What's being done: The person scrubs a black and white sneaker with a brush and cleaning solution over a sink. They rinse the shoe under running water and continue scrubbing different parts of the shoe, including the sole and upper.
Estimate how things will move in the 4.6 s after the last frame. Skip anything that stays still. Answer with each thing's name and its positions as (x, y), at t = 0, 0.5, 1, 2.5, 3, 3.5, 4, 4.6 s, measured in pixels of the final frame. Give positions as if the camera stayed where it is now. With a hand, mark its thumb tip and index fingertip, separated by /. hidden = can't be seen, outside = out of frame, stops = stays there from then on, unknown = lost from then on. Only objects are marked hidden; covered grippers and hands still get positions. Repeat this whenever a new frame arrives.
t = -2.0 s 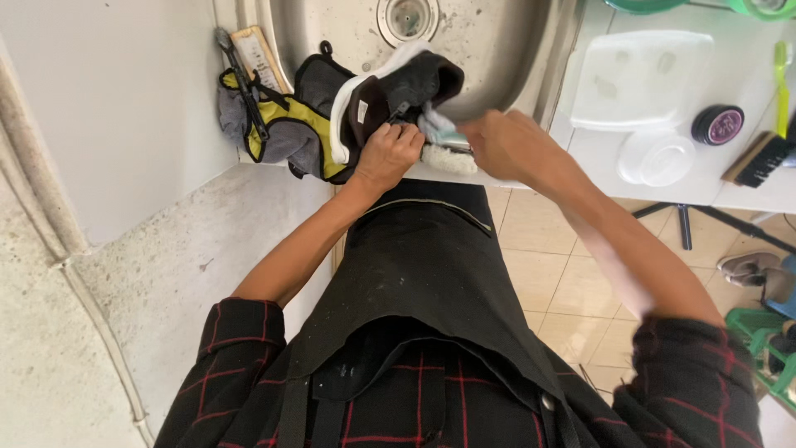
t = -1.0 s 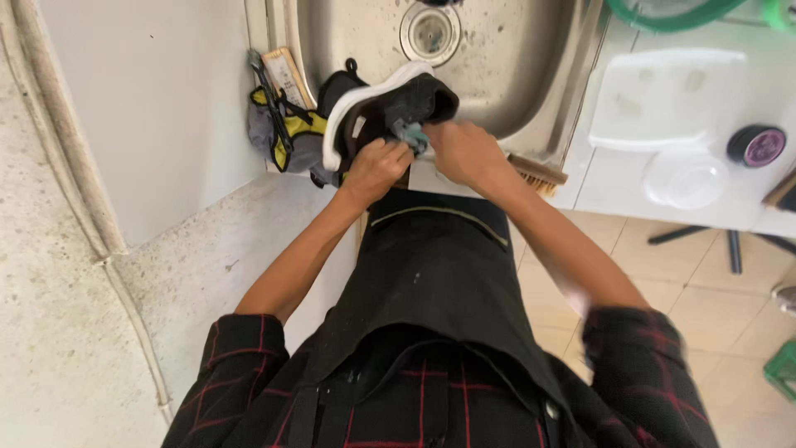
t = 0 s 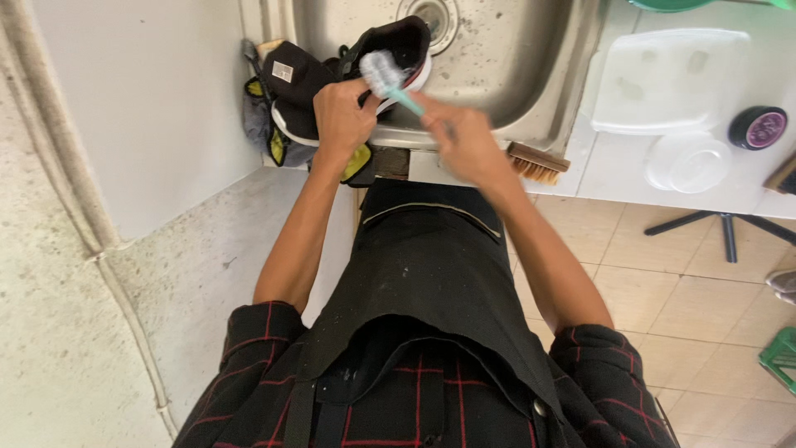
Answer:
black sneaker with white sole and red stripes: (354, 81) (350, 92) (375, 114) (346, 93) (433, 84) (452, 44) (460, 50) (445, 65)
teal-handled scrub brush: (398, 92) (415, 103) (410, 140) (408, 108) (557, 44) outside outside (404, 68)
left hand: (391, 88)/(390, 86) (384, 106)/(375, 102) (397, 163)/(398, 173) (376, 114)/(366, 107) (436, 104)/(432, 94) (485, 78)/(434, 79) (435, 81)/(424, 5) (408, 87)/(417, 28)
right hand: (442, 119)/(427, 104) (447, 140)/(432, 116) (434, 160)/(425, 162) (422, 150)/(413, 126) (546, 103)/(556, 55) (628, 19)/outside (650, 34)/(657, 8) (416, 73)/(429, 89)

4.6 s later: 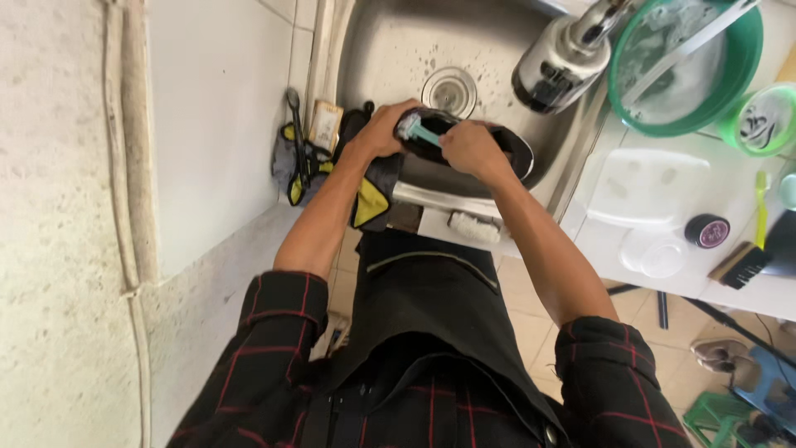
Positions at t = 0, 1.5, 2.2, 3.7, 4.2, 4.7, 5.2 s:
black sneaker with white sole and red stripes: (466, 141) (467, 141) (474, 148) (473, 144) (476, 140) (484, 137) (474, 137)
teal-handled scrub brush: (425, 134) (414, 133) (410, 138) (409, 128) (438, 151) (648, 113) (638, 86)
left hand: (429, 152)/(447, 106) (437, 158)/(451, 99) (424, 148)/(441, 109) (426, 161)/(445, 103) (434, 155)/(449, 98) (434, 123)/(428, 100) (425, 116)/(426, 92)
right hand: (438, 142)/(445, 155) (423, 156)/(426, 167) (428, 179)/(425, 141) (439, 187)/(417, 144) (460, 197)/(444, 167) (604, 175)/(624, 137) (628, 134)/(636, 97)

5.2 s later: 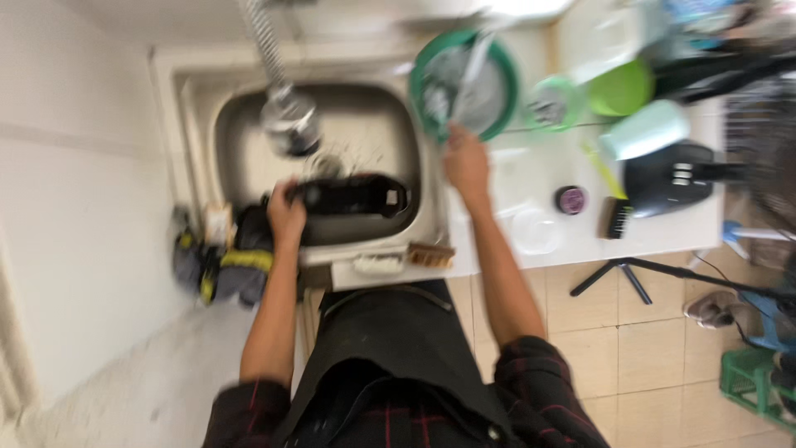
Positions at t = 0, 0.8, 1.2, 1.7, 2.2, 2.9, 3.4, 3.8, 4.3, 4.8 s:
black sneaker with white sole and red stripes: (351, 195) (331, 190) (328, 192) (337, 187) (339, 184) (352, 188) (334, 187) (333, 192) (321, 180) (314, 176)
teal-handled scrub brush: (442, 118) (306, 198) (317, 219) (306, 187) (306, 188) (457, 122) (364, 161) (316, 193) (304, 174) (324, 199)
left hand: (302, 192)/(296, 174) (273, 167)/(293, 159) (271, 161)/(271, 144) (271, 167)/(259, 158) (276, 167)/(264, 165) (347, 202)/(296, 191) (332, 201)/(299, 181) (318, 202)/(305, 181) (311, 196)/(302, 174) (315, 204)/(289, 183)
right hand: (453, 153)/(446, 126) (315, 204)/(306, 200) (329, 220)/(315, 214) (327, 208)/(315, 197) (325, 207)/(309, 199) (459, 170)/(457, 136) (391, 185)/(375, 168) (334, 204)/(309, 191) (316, 187)/(298, 174) (345, 214)/(340, 210)

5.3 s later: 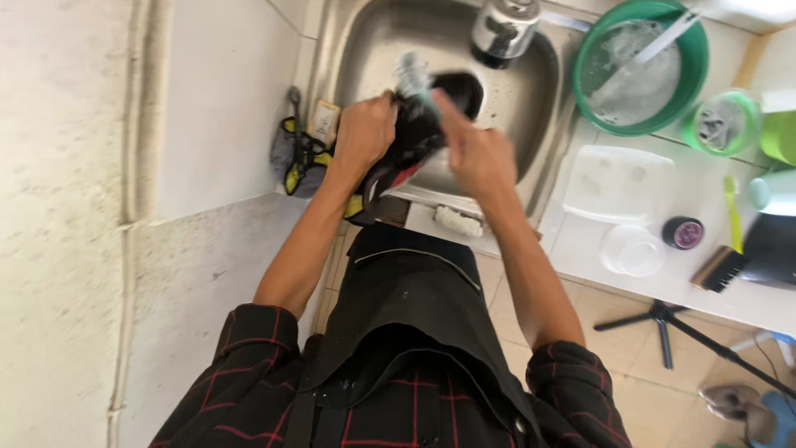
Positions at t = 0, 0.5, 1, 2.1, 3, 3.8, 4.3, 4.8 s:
black sneaker with white sole and red stripes: (420, 134) (383, 158) (383, 157) (373, 166) (371, 165) (359, 177) (357, 185) (363, 188)
teal-handled scrub brush: (424, 95) (382, 150) (383, 155) (428, 114) (372, 178) (359, 168) (346, 173) (364, 129)
left hand: (395, 108)/(393, 105) (367, 147)/(364, 128) (362, 151)/(362, 133) (346, 163)/(343, 168) (358, 101)/(372, 86) (343, 117)/(372, 121) (323, 119)/(361, 116) (301, 123)/(353, 116)
right hand: (445, 135)/(427, 103) (402, 182)/(389, 154) (404, 188)/(392, 163) (436, 162)/(430, 125) (386, 199)/(376, 182) (363, 176)/(353, 163) (362, 198)/(351, 173) (386, 179)/(370, 141)

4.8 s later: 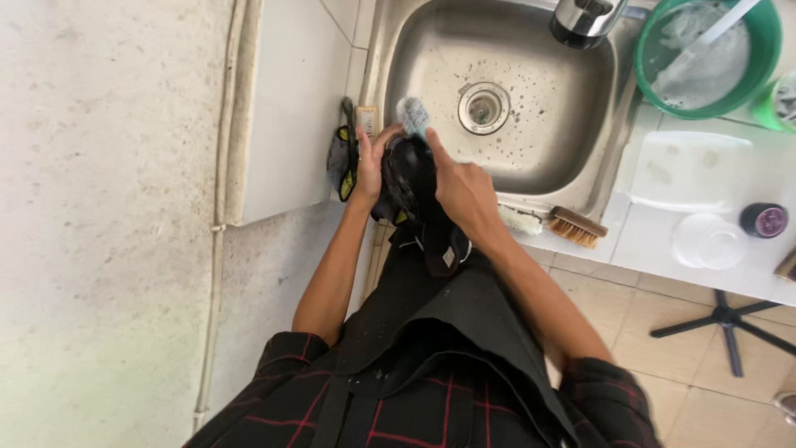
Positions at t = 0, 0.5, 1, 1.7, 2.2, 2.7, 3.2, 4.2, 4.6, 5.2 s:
black sneaker with white sole and red stripes: (419, 189) (416, 184) (416, 193) (417, 191) (421, 193) (438, 193) (459, 168) (494, 120) (509, 123) (550, 130)
teal-handled scrub brush: (422, 129) (389, 184) (401, 211) (429, 185) (411, 181) (418, 222) (679, 112) (674, 118) stops
white-bristled block brush: (520, 220) (520, 220) (520, 220) (520, 220) (520, 220) (520, 220) (520, 220) (554, 189) (570, 175) (681, 221)
left hand: (360, 127)/(407, 119) (326, 126)/(414, 126) (332, 133)/(414, 129) (378, 136)/(410, 138) (411, 141)/(430, 141) (411, 152)/(417, 131) (424, 181)/(429, 173) (488, 154)/(474, 126) (491, 165)/(496, 149) (526, 173)/(536, 163)
right hand: (444, 178)/(428, 141) (423, 212)/(399, 184) (435, 234)/(410, 216) (447, 216)/(435, 193) (419, 188)/(409, 188) (443, 245)/(436, 247) (653, 156)/(671, 135) (530, 147)/(554, 116) (559, 204)/(583, 170) (669, 207)/(677, 202)

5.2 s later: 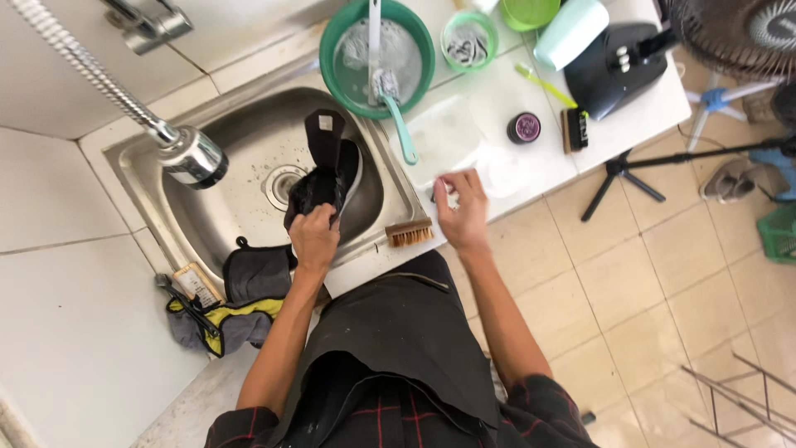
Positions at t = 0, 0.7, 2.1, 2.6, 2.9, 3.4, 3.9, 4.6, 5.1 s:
black sneaker with white sole and red stripes: (326, 184) (323, 182) (310, 259) (302, 265) (294, 266) (294, 264) (305, 255) (307, 256) (302, 241)
teal-handled scrub brush: (397, 118) (405, 77) (350, 282) (331, 272) (324, 266) (322, 261) (329, 259) (338, 265) (340, 228)
white-bristled block brush: (446, 193) hidden (433, 217) (433, 217) (433, 217) (433, 217) (433, 217) (433, 217) hidden
left hand: (339, 224)/(334, 216) (338, 220)/(329, 211) (351, 292)/(354, 297) (346, 298)/(350, 300) (342, 301)/(343, 302) (340, 296)/(347, 304) (333, 294)/(338, 301) (338, 290)/(342, 295) (307, 266)/(305, 264)
right hand: (433, 188)/(435, 180) (406, 125)/(409, 99) (372, 289)/(370, 283) (354, 279)/(352, 279) (342, 282)/(341, 275) (349, 277)/(353, 282) (353, 272)/(358, 274) (362, 269)/(369, 274) (368, 236)/(359, 230)

